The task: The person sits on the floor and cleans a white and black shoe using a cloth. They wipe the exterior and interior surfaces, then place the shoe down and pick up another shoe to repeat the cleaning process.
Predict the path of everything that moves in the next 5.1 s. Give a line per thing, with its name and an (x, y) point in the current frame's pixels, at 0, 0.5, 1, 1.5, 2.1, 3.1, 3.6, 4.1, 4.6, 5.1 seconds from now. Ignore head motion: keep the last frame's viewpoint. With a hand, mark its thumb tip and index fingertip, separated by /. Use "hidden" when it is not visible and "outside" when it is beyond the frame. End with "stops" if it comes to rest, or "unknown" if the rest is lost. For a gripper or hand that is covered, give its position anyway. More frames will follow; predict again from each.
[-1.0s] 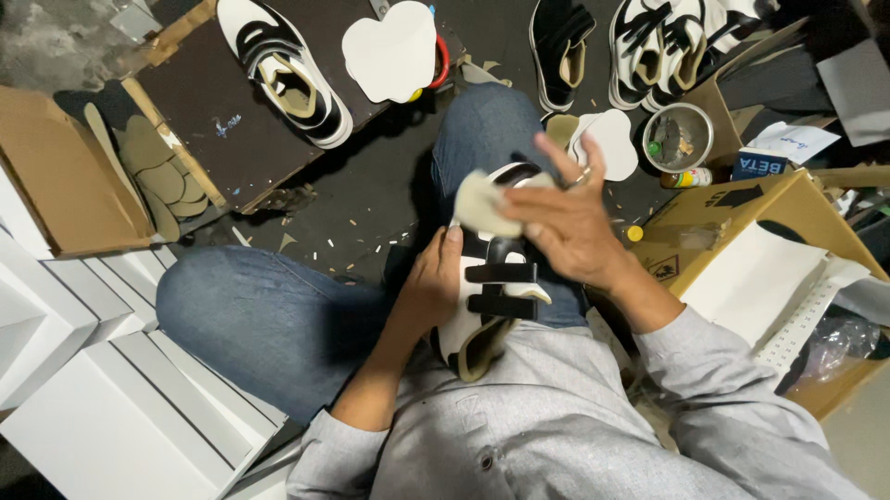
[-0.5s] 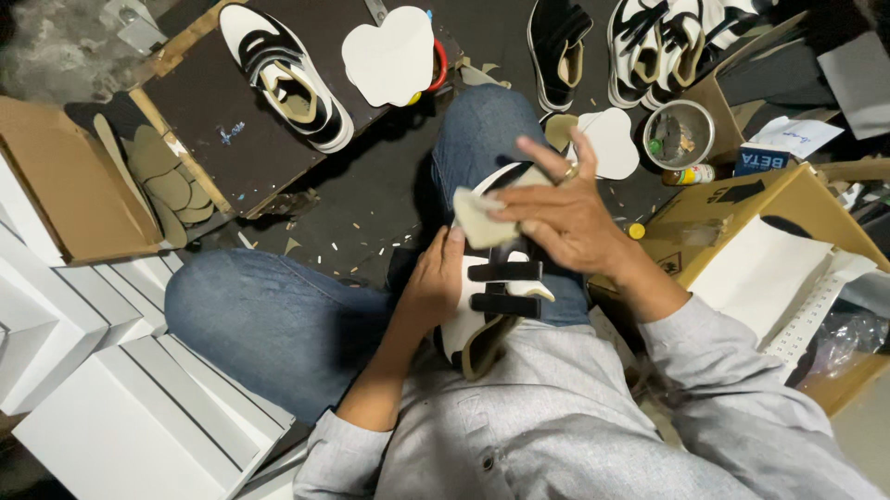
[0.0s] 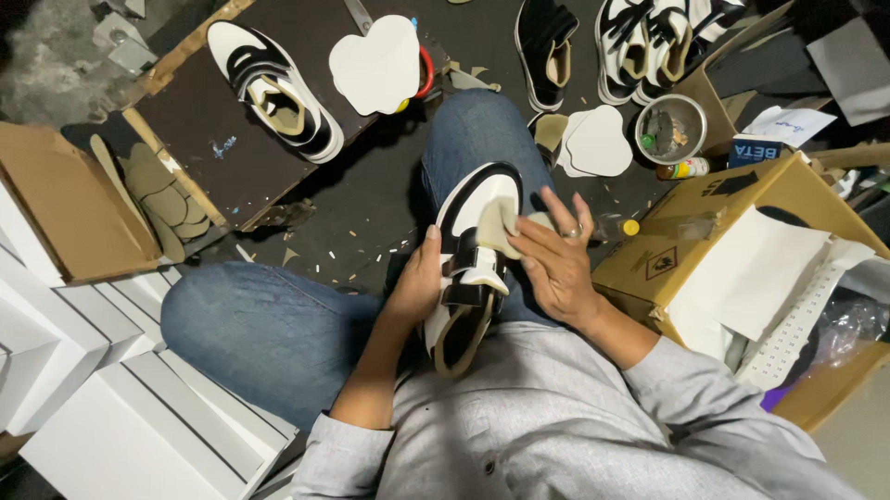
beige cleaning cloth: (501, 226) (480, 212) (464, 206) (473, 168) (499, 242) (490, 240) (463, 217) (465, 220) (486, 242) (467, 210)
left hand: (428, 236)/(444, 246) (426, 235)/(447, 247) (425, 233)/(444, 243) (427, 233)/(448, 246) (424, 236)/(445, 243) (446, 280)/(427, 233) (457, 292)/(427, 224) (451, 271)/(429, 225) (436, 242)/(441, 227) (434, 248)/(429, 222)
right hand: (526, 265)/(507, 242) (514, 257)/(494, 234) (501, 248)/(476, 222) (503, 217)/(479, 190) (528, 273)/(506, 254) (514, 274)/(493, 253) (496, 253)/(476, 233) (496, 253)/(476, 233) (513, 271)/(496, 253) (503, 240)/(482, 219)

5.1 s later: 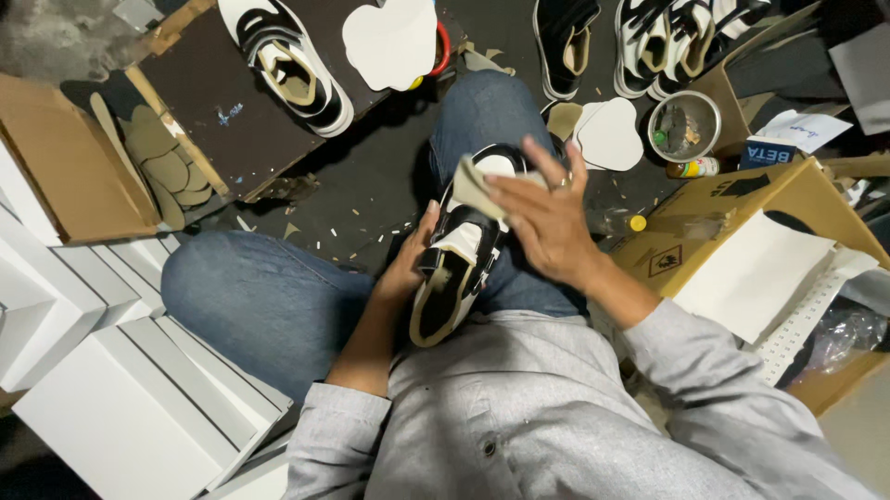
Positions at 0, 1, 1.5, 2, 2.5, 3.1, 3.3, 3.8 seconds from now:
white and black velcro shoe: (464, 246) (474, 232) (481, 229) (478, 233) stops
beige cleaning cloth: (478, 189) (498, 182) (491, 195) (492, 221) (466, 190) (489, 218) (468, 200) (493, 166)
left hand: (441, 227)/(437, 202) (443, 313)/(443, 298) (469, 218)/(484, 219) (446, 222)/(499, 229) (446, 218)/(501, 228) (437, 213)/(506, 231) (436, 220)/(507, 235) (438, 230)/(495, 242)
right hand: (513, 220)/(493, 199) (528, 216)/(509, 192) (503, 244)/(488, 217) (515, 253)/(500, 230) (496, 231)/(476, 204) (517, 254)/(497, 227) (500, 238)/(478, 214) (540, 199)/(504, 179)

